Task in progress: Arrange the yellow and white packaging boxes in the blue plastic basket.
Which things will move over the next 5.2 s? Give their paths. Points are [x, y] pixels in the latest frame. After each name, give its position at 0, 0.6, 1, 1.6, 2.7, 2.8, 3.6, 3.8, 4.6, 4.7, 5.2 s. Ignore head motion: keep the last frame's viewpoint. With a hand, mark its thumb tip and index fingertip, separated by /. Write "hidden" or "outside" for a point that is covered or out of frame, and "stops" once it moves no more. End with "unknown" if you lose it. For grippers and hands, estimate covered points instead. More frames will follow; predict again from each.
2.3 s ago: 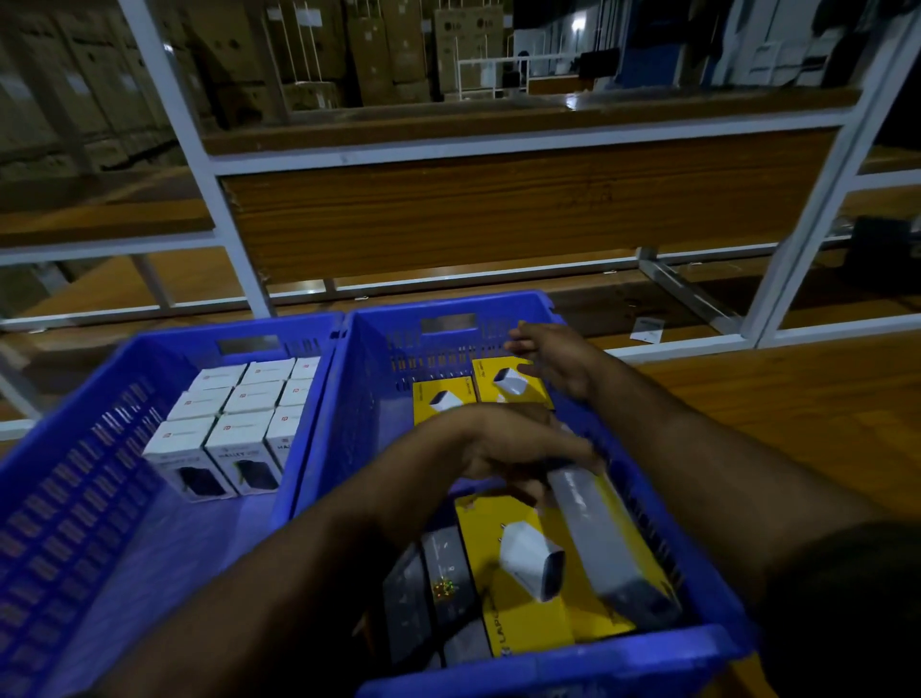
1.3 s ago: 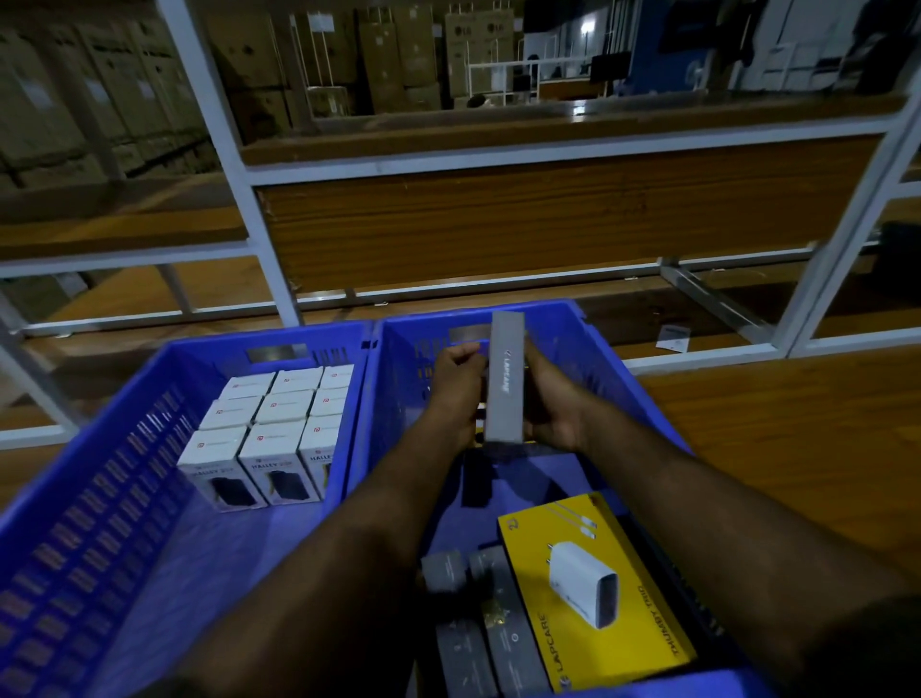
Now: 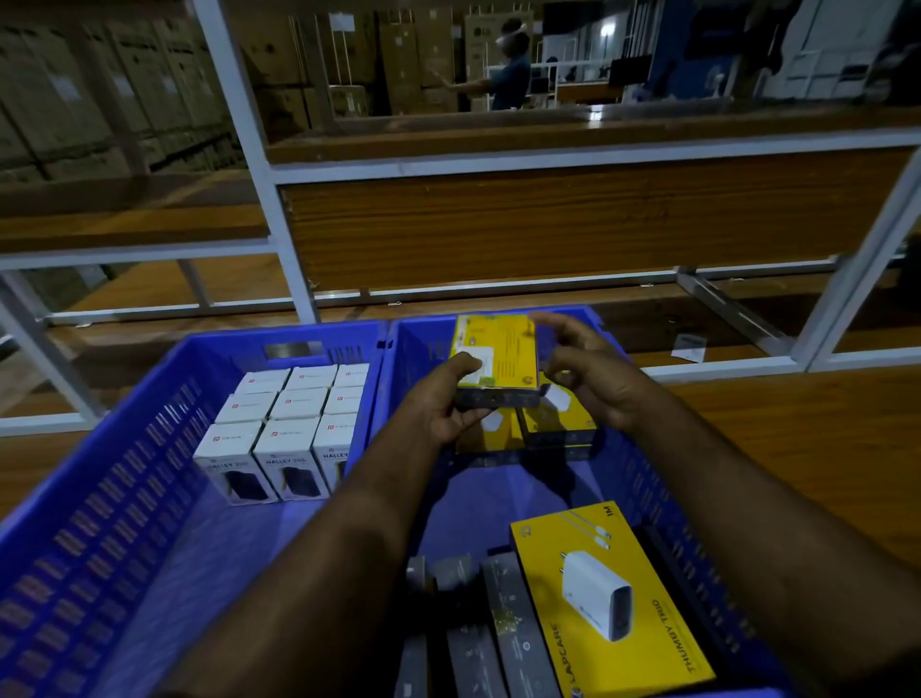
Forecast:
yellow charger box: [495, 358] [505, 354] [504, 374] [501, 368] [485, 413] stops
yellow charger box: [603, 600] [603, 600] [603, 600] [603, 600] [603, 600] [603, 600] [603, 600] [603, 600] [605, 597] [610, 600] [547, 451]
left hand: [485, 364]/[485, 367] [457, 334]/[492, 372] [483, 370]/[488, 372] [476, 389]/[479, 377] [464, 415]/[467, 414] [469, 424]/[462, 418] unknown
right hand: [538, 359]/[534, 325] [536, 382]/[527, 345] [540, 368]/[525, 364] [517, 382]/[519, 386] [534, 381]/[536, 388] [537, 380]/[538, 389] [521, 388]/[523, 395] [505, 419]/[511, 440] [568, 519]/[545, 511] [562, 514]/[549, 515] [563, 385]/[565, 398]

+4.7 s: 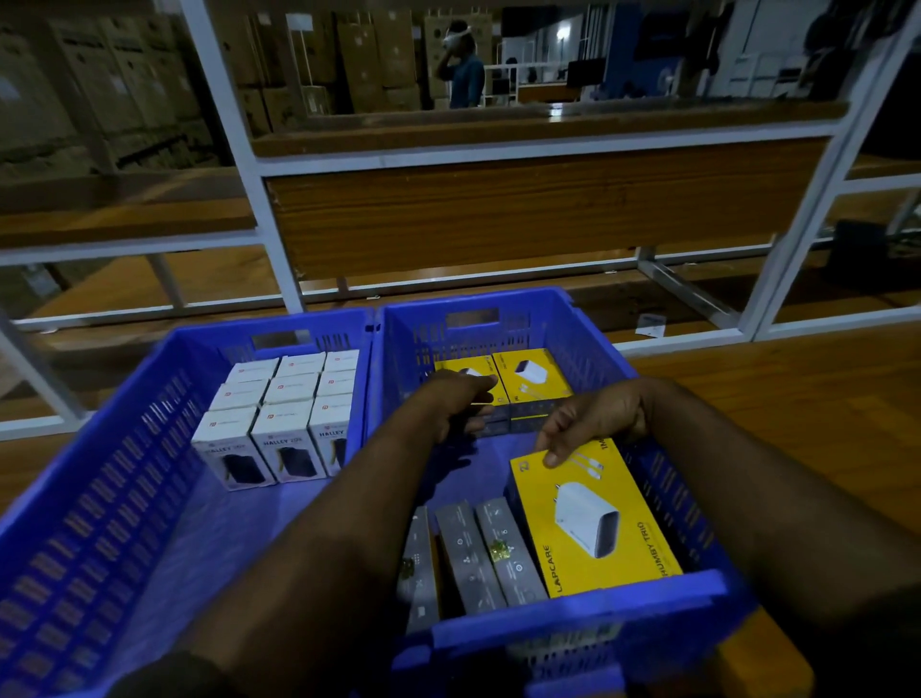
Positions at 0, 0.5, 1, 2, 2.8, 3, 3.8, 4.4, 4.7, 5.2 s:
yellow charger box: [590, 521] [529, 405] [525, 379] [496, 364] [515, 376] [512, 380] [539, 432] [544, 453] [560, 450] [560, 450]
left hand: [497, 378]/[478, 378] [521, 382]/[508, 389] [498, 388]/[507, 346] [462, 333]/[487, 361] [492, 386]/[499, 376] [485, 366]/[478, 365] [519, 425]/[521, 434] [544, 477]/[528, 495] [554, 468]/[543, 477] [593, 489]/[550, 509]
right hand: [545, 462]/[534, 465] [541, 352]/[543, 364] [533, 356]/[527, 376] [529, 373]/[512, 339] [535, 345]/[538, 350] [526, 362]/[525, 367] [548, 328]/[545, 339] [548, 321]/[544, 339] [548, 324]/[553, 347] [545, 334]/[568, 353]

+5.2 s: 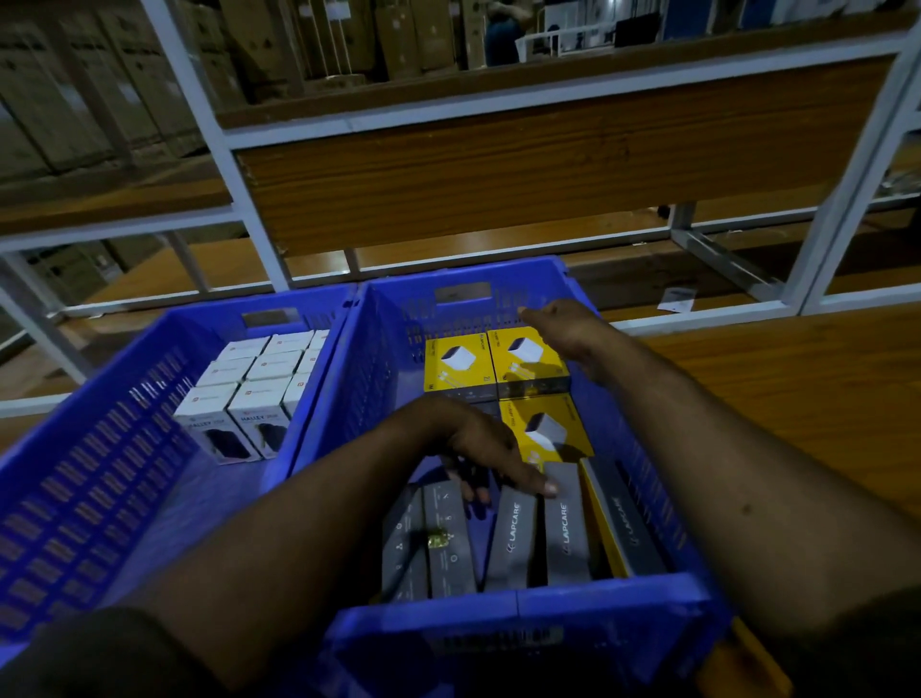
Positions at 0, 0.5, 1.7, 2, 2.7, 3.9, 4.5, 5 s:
yellow charger box: [514, 537] [493, 514] [453, 336] [447, 335] [468, 336] [435, 439] [431, 452] [426, 465]
left hand: [559, 476]/[517, 496] [497, 437]/[487, 464] [436, 326]/[444, 356] [435, 333]/[438, 337] [440, 343]/[435, 332] [435, 412]/[419, 427] unknown
right hand: [520, 305]/[541, 325] [514, 324]/[523, 345] [495, 353]/[487, 315] [514, 311]/[502, 307] [510, 311]/[527, 300] [511, 334]/[518, 347] [504, 365]/[521, 366] [464, 410]/[479, 422]

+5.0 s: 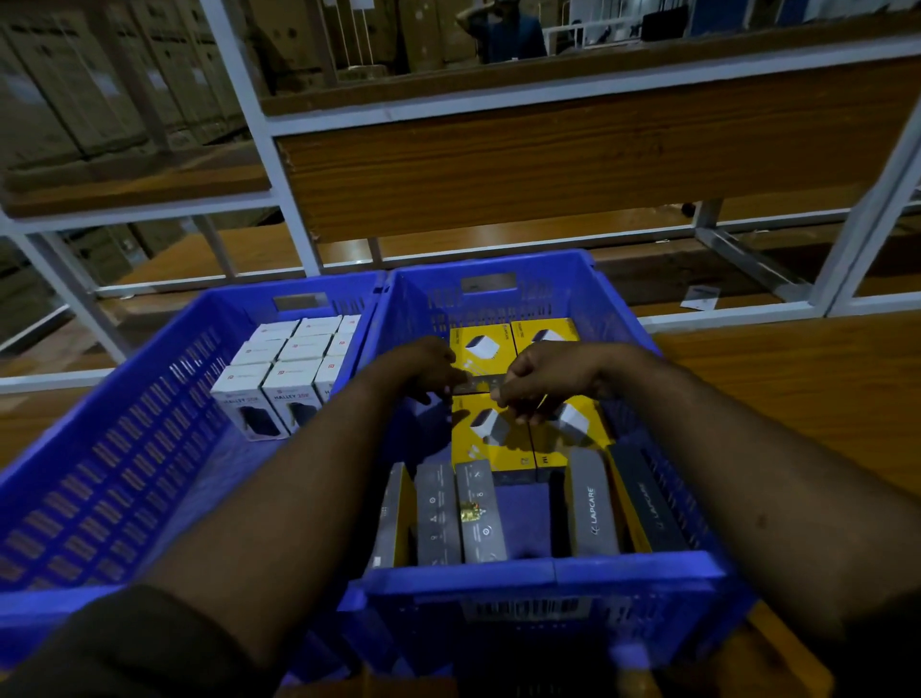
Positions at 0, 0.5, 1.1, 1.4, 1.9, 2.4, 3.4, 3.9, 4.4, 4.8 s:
yellow charger box: [479, 512] [484, 514] [511, 438] [526, 362] [512, 326] [498, 333] [520, 316] [526, 338] [546, 340] [543, 325]
left hand: [466, 376]/[451, 369] [472, 376]/[459, 359] [484, 371]/[474, 384] [489, 364]/[483, 376] [471, 303]/[481, 345] [469, 325]/[480, 325] [451, 278]/[489, 322] [499, 356]/[499, 357] [528, 379]/[535, 376] [531, 364]/[526, 354]
right hand: [494, 395]/[507, 408] [453, 497]/[477, 495] [511, 368]/[525, 370] [542, 299]/[556, 308] [522, 278]/[536, 273] [520, 301]/[545, 271] [534, 286]/[548, 267] [528, 345]/[541, 350] [541, 355]/[541, 350] [535, 341]/[529, 335]

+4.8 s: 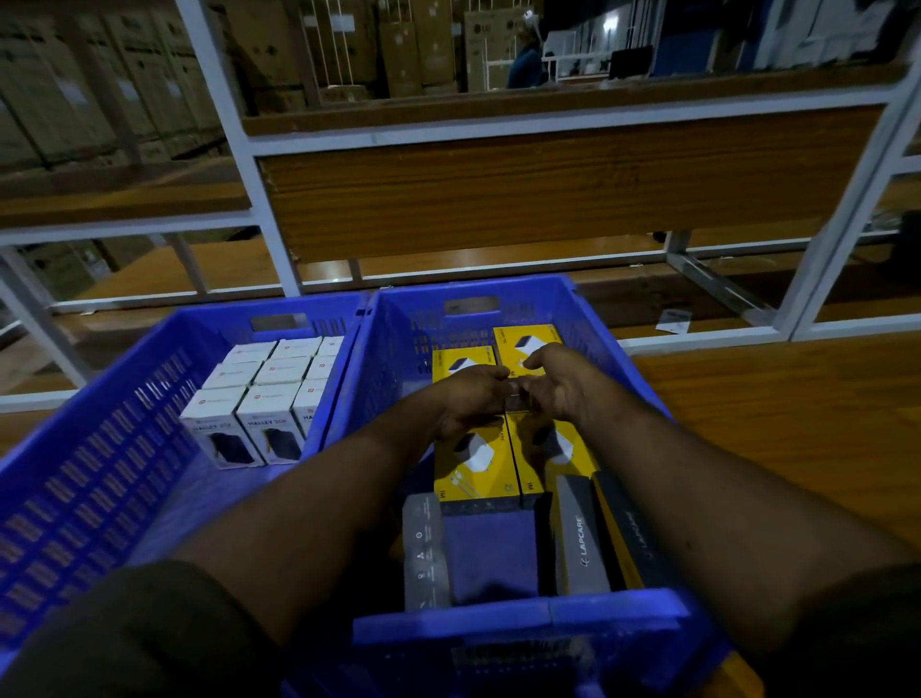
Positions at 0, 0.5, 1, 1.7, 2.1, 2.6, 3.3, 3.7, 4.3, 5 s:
yellow charger box: [423, 551] [423, 551] [460, 548] [483, 379] [459, 335] [447, 330] [443, 339] [465, 374] [467, 359] [464, 373]
left hand: [517, 388]/[510, 378] [450, 342]/[451, 341] [444, 359]/[447, 368] [445, 358]/[441, 374] [431, 306]/[459, 343] [434, 325]/[455, 332] [437, 346]/[445, 343] [449, 374]/[452, 384] [443, 378]/[444, 376] [434, 346]/[437, 348]
right hand: [520, 365]/[514, 359] [425, 424]/[435, 437] [439, 512]/[448, 524] [519, 350]/[525, 349] [464, 363]/[468, 318] [457, 338]/[484, 342] [468, 356]/[487, 336] [487, 370]/[484, 386] [489, 386]/[494, 375] [425, 422]/[418, 429]

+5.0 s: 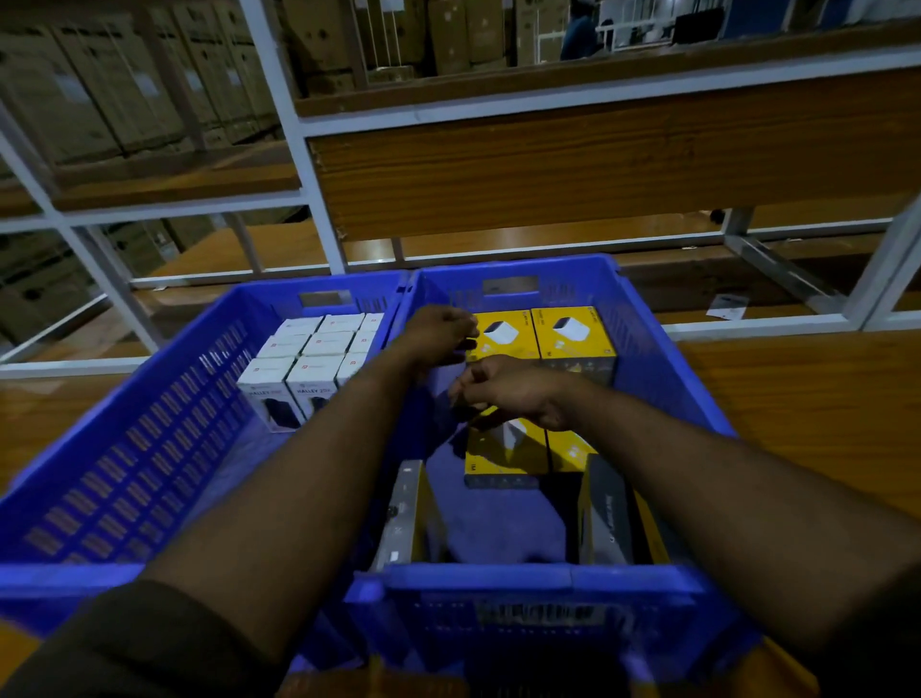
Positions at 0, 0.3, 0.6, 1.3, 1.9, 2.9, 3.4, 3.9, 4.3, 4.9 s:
yellow charger box: [410, 515] [410, 515] [398, 517] [470, 429] [470, 314] [472, 312] [499, 325] [495, 342] [483, 325] [500, 337]
left hand: [470, 323]/[473, 326] [424, 331]/[415, 328] [417, 346]/[410, 351] [406, 328]/[406, 342] [457, 292]/[474, 325] [439, 296]/[477, 328] [469, 324]/[475, 325] [465, 333]/[473, 329] [446, 304]/[474, 331] [470, 357]/[480, 335]
right hand: [458, 396]/[451, 403] [380, 454]/[393, 450] [370, 502]/[393, 487] [495, 380]/[506, 379] [469, 355]/[478, 306] [506, 333]/[499, 295] [549, 277]/[522, 303] [507, 329]/[500, 314] [508, 341]/[501, 297] [520, 384]/[531, 382]

